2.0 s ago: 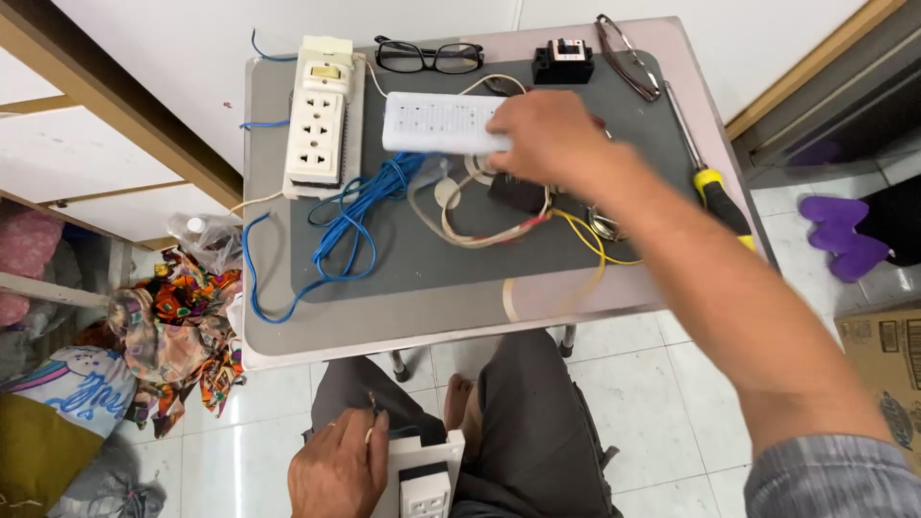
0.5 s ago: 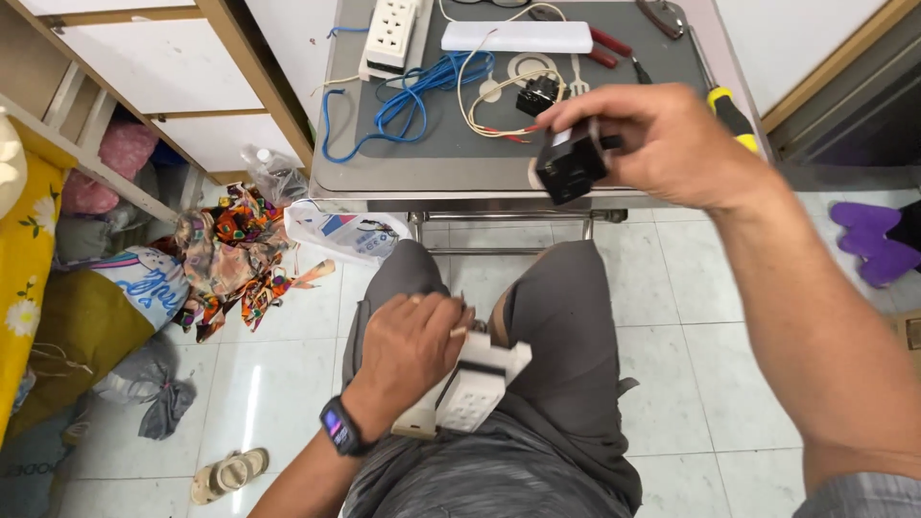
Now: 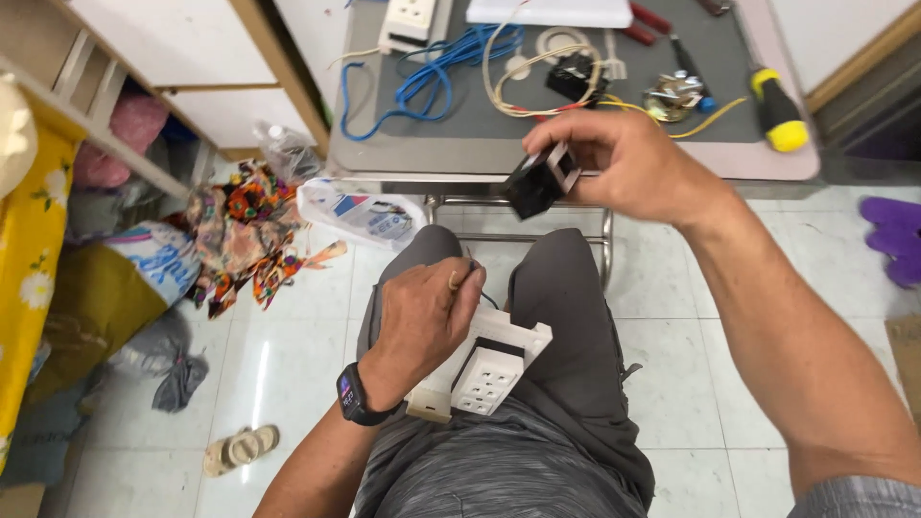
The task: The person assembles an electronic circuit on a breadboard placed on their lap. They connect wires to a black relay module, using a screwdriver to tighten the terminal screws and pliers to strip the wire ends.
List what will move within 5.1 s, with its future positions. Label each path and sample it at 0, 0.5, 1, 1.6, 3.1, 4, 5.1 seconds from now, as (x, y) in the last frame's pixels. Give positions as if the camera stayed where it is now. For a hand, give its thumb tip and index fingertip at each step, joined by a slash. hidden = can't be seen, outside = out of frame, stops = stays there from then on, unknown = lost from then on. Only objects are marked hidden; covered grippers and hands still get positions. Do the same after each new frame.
black relay module with white label: (541, 180) (474, 240) (477, 257) (495, 253) (489, 254) (461, 226) (445, 209)
white perforated board with socket: (482, 367) (459, 359) (464, 359) (471, 358) (477, 365) (471, 363) (463, 353)
left hand: (481, 272)/(466, 290) (432, 251)/(436, 276) (447, 254)/(448, 278) (447, 263)/(456, 235) (503, 300)/(446, 216) (472, 264)/(437, 230) (455, 251)/(433, 207)
right hand: (549, 198)/(528, 149) (465, 256)/(475, 212) (506, 263)/(493, 232) (516, 272)/(492, 211) (464, 208)/(485, 259) (461, 261)/(479, 202) (440, 245)/(452, 179)

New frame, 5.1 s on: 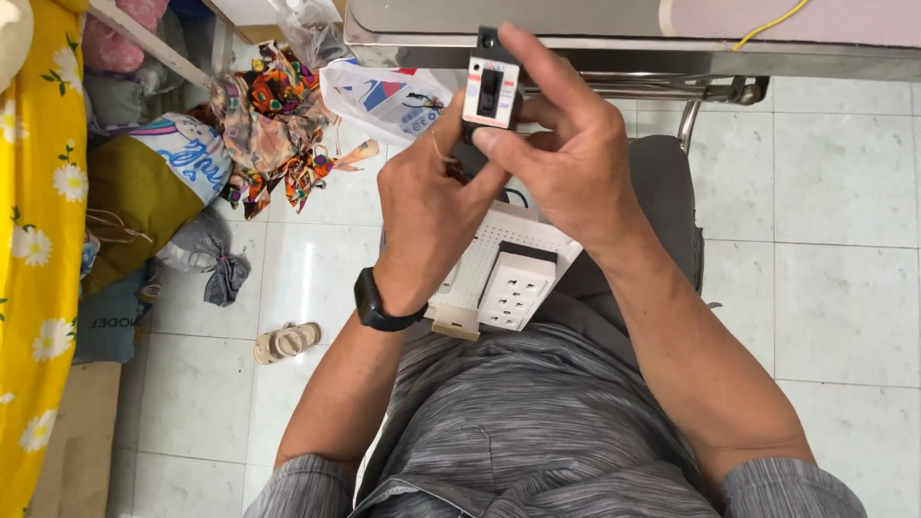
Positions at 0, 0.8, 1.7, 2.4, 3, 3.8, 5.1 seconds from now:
black relay module with white label: (491, 86) (577, 107) (675, 146) (578, 216) (571, 233) (608, 309) (501, 381)
white perforated board with socket: (504, 270) (489, 243) (465, 208) (436, 249) (459, 283) (406, 261) (379, 200)
cream wire: hidden hidden hidden hidden hidden (417, 315) (364, 225)
left hand: (501, 144)/(476, 80) (446, 126)/(461, 152) (362, 142)/(363, 181) (370, 249)/(391, 240) (441, 369)/(454, 322) (337, 236)/(307, 271) (236, 151)/(257, 176)
right hand: (482, 133)/(504, 34) (574, 141)/(609, 13) (743, 116)/(673, 99) (635, 181)/(554, 154) (615, 208)/(559, 201) (674, 276)/(577, 253) (456, 362)/(446, 291)

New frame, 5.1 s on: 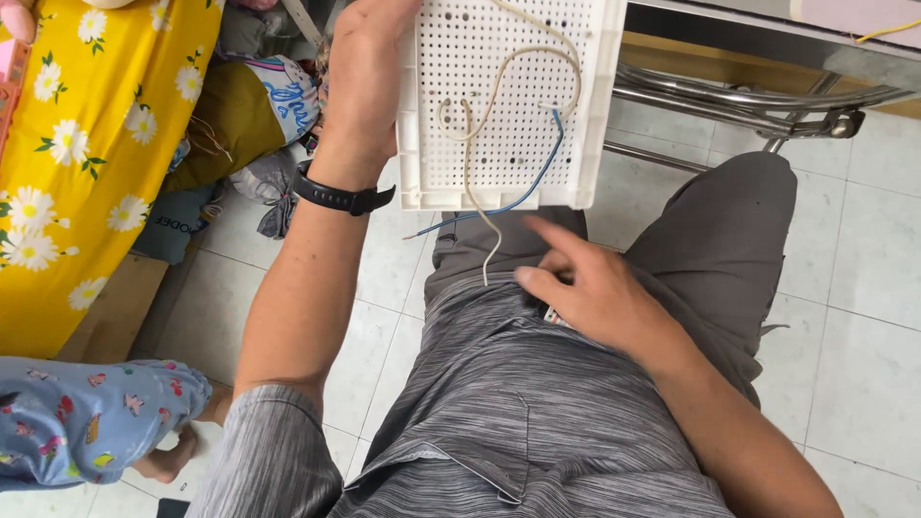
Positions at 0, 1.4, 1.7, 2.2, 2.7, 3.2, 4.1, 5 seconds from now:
black relay module with white label: (558, 308) (564, 207) (540, 239) (544, 242) hidden hidden (582, 220) (617, 141)
white perforated board with socket: (507, 86) (515, 134) (508, 218) (513, 216) stops
cream wire: (497, 94) (537, 161) (519, 211) (510, 216) (504, 228) (516, 211) (513, 203) (521, 157)
left hand: outside/(427, 18) (468, 108)/(446, 148) (474, 165)/(478, 179) (486, 231)/(496, 221) (521, 241)/(497, 224) (479, 231)/(503, 215) (476, 202)/(483, 179) (540, 150)/(531, 103)
right hand: (523, 273)/(522, 217) (510, 158)/(509, 178) (504, 205)/(511, 211) (497, 211)/(505, 223) (525, 224)/(531, 229) (534, 228)/(542, 229) (557, 178)/(535, 182) (564, 113)/(565, 121)

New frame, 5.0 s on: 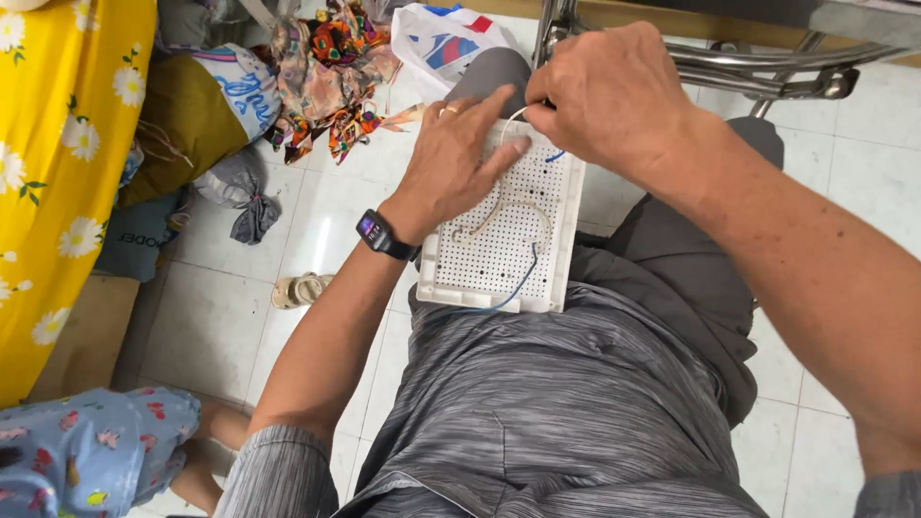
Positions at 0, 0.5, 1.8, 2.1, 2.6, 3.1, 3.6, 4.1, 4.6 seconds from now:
black relay module with white label: (608, 126) (628, 72) (606, 35) (603, 108) (596, 132) (601, 144) (591, 140) (542, 156) (568, 144)
cream wire: (504, 151) (495, 160) (518, 184) (514, 187) (508, 186) (517, 196) (510, 198) (504, 197) (522, 209)
left hand: (524, 143)/(510, 89) (503, 96)/(467, 146) (531, 111)/(548, 98) (524, 127)/(541, 103) (506, 97)/(517, 135) (519, 133)/(540, 125) (507, 141)/(517, 123) (487, 123)/(496, 116) (518, 174)/(524, 151)
right hand: (547, 98)/(549, 107) (668, 14)/(646, 23) outside (659, 19)/(576, 6) (667, 11)/(560, 50) (615, 1)/(581, 126) outside/(574, 117) (558, 98)/(539, 109) (612, 76)/(563, 127)

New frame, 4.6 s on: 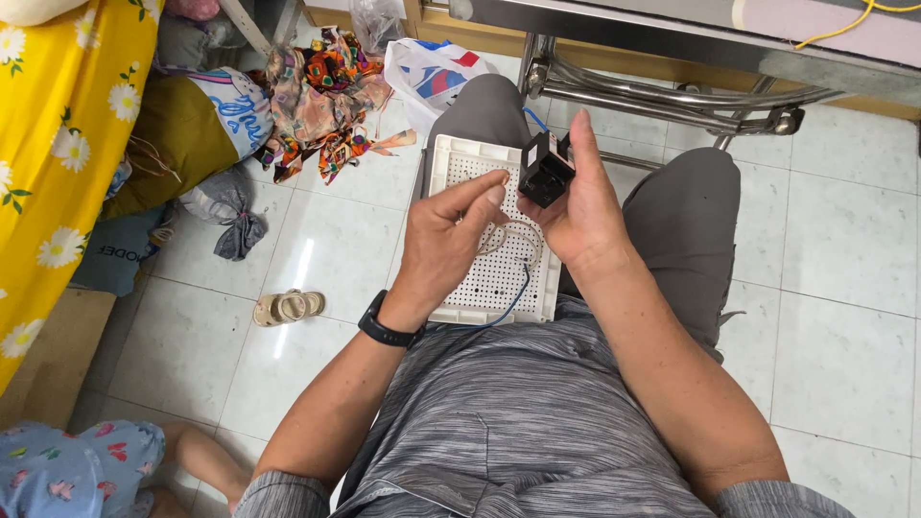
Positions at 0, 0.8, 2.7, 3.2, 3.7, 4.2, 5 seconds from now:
black relay module with white label: (545, 168) (537, 180) (577, 78) (578, 96) (582, 119) (590, 155) (577, 174)
black screwdriver with blue cap: hidden hidden (754, 134) (681, 128) (679, 147) (682, 167) (667, 182)
cream wire: (504, 224) hidden (551, 215) stops
left hand: (500, 193)/(506, 173) (527, 207)/(530, 147) (568, 101)/(577, 55) (570, 119)/(577, 74) (581, 149)/(593, 91) (594, 172)/(606, 128) (577, 192)/(593, 146)
right hand: (583, 110)/(541, 153) (575, 137)/(533, 159) (827, 154)/(804, 144) (737, 156)/(721, 130) (719, 149)/(726, 138) (718, 147)/(727, 147) (704, 161)/(699, 159)

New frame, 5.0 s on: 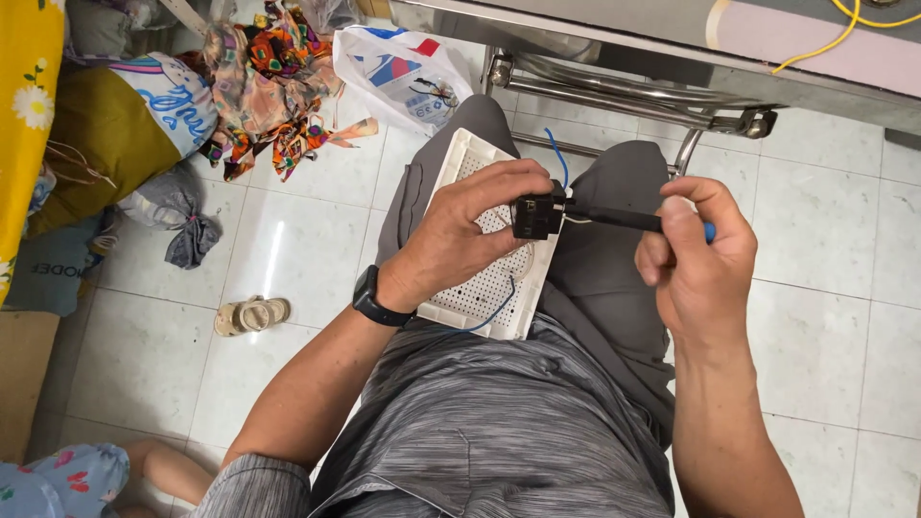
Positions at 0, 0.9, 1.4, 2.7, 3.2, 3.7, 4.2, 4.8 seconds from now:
black relay module with white label: (537, 216) (536, 211) (536, 210) (585, 221) (639, 220) (738, 220) (713, 221) (678, 209)
black screwdriver with blue cap: (633, 220) (673, 231) (636, 259) (616, 257) (607, 293) (695, 282) (682, 281) (661, 271)
cream wire: (514, 244) (514, 244) (514, 244) (514, 244) (514, 244) (514, 244) (530, 232) (525, 192)
left hand: (538, 231)/(553, 189) (534, 226)/(549, 184) (535, 222)/(552, 186) (582, 251)/(613, 197) (611, 248)/(647, 179) (520, 156)/(509, 170) (534, 214)/(527, 213) (540, 170)/(538, 183)
right hand: (672, 201)/(666, 196) (690, 226)/(704, 233) (639, 255)/(665, 264) (651, 211)/(575, 227) (689, 202)/(608, 194) (790, 226)/(695, 210) (762, 218)/(672, 209) (723, 201)/(646, 199)

